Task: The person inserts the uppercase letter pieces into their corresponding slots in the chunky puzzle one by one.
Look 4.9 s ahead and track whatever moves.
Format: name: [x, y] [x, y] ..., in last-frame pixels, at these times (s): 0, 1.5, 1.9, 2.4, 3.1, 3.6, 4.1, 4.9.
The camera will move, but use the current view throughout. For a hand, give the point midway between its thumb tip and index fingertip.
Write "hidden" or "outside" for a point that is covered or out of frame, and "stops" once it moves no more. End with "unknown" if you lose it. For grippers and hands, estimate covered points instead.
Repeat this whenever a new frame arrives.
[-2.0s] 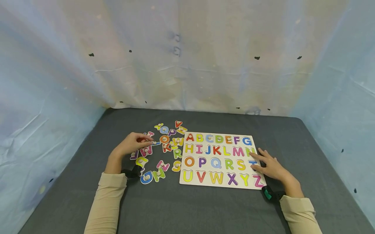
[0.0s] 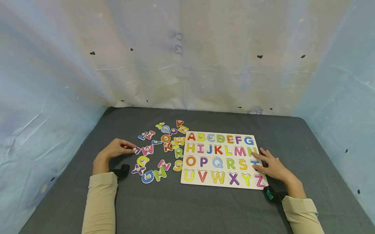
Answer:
purple letter F piece: [137, 150] [162, 144] [175, 142] [194, 138] [222, 139] [234, 139] [239, 139] [239, 139]
left hand: [132, 150] [159, 144] [173, 143] [191, 140] [220, 141] [231, 139] [236, 139] [238, 139]

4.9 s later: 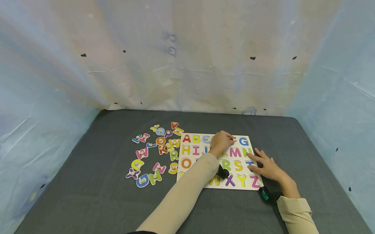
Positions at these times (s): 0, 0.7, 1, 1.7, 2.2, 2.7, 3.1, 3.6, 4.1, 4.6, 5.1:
blue letter G piece: [142, 181] [142, 181] [142, 181] [142, 181] [142, 181] [142, 181] [142, 181] [142, 182] [143, 181] [147, 166] [153, 158]
left hand: [233, 140] [235, 142] [230, 150] [203, 156] [178, 156] [154, 165] [144, 174] [140, 181] [140, 183] [144, 169] [150, 161]

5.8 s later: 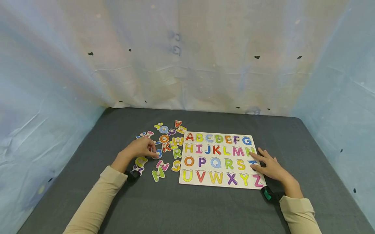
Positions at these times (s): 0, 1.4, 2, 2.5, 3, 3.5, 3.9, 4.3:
blue letter G piece: [157, 153] [173, 144] [192, 142] [208, 143] [223, 143] [234, 143] [240, 142] [244, 143]
left hand: [153, 157] [169, 145] [189, 142] [205, 144] [220, 144] [232, 143] [237, 142] [240, 144]

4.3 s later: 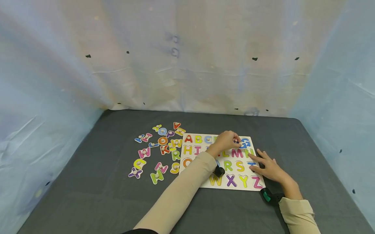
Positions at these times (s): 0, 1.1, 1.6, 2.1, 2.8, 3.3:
left hand: [239, 145] [242, 142] [243, 141] [244, 141] [244, 138] [227, 133]

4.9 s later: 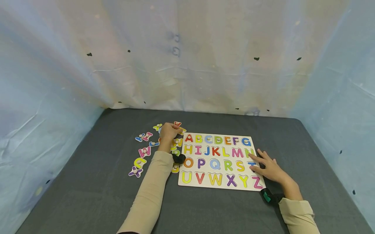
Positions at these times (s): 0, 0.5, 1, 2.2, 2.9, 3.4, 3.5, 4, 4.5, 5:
yellow letter H piece: [182, 131] [182, 130] [187, 132] [188, 149] stops
left hand: [178, 130] [179, 130] [183, 132] [186, 149] [176, 140] [152, 132] [149, 133] [144, 135] [144, 136] [148, 134]

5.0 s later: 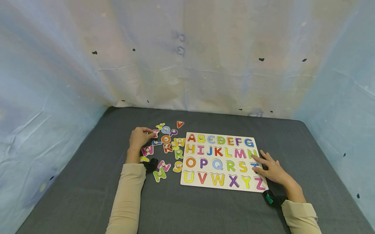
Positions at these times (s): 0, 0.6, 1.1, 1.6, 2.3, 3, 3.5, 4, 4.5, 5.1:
pink letter I piece: [154, 133] [172, 132] [190, 139] [200, 150] stops
left hand: [151, 133] [168, 132] [187, 139] [198, 149] [197, 150] [173, 138] [160, 139] [155, 142] [153, 143] [152, 141]

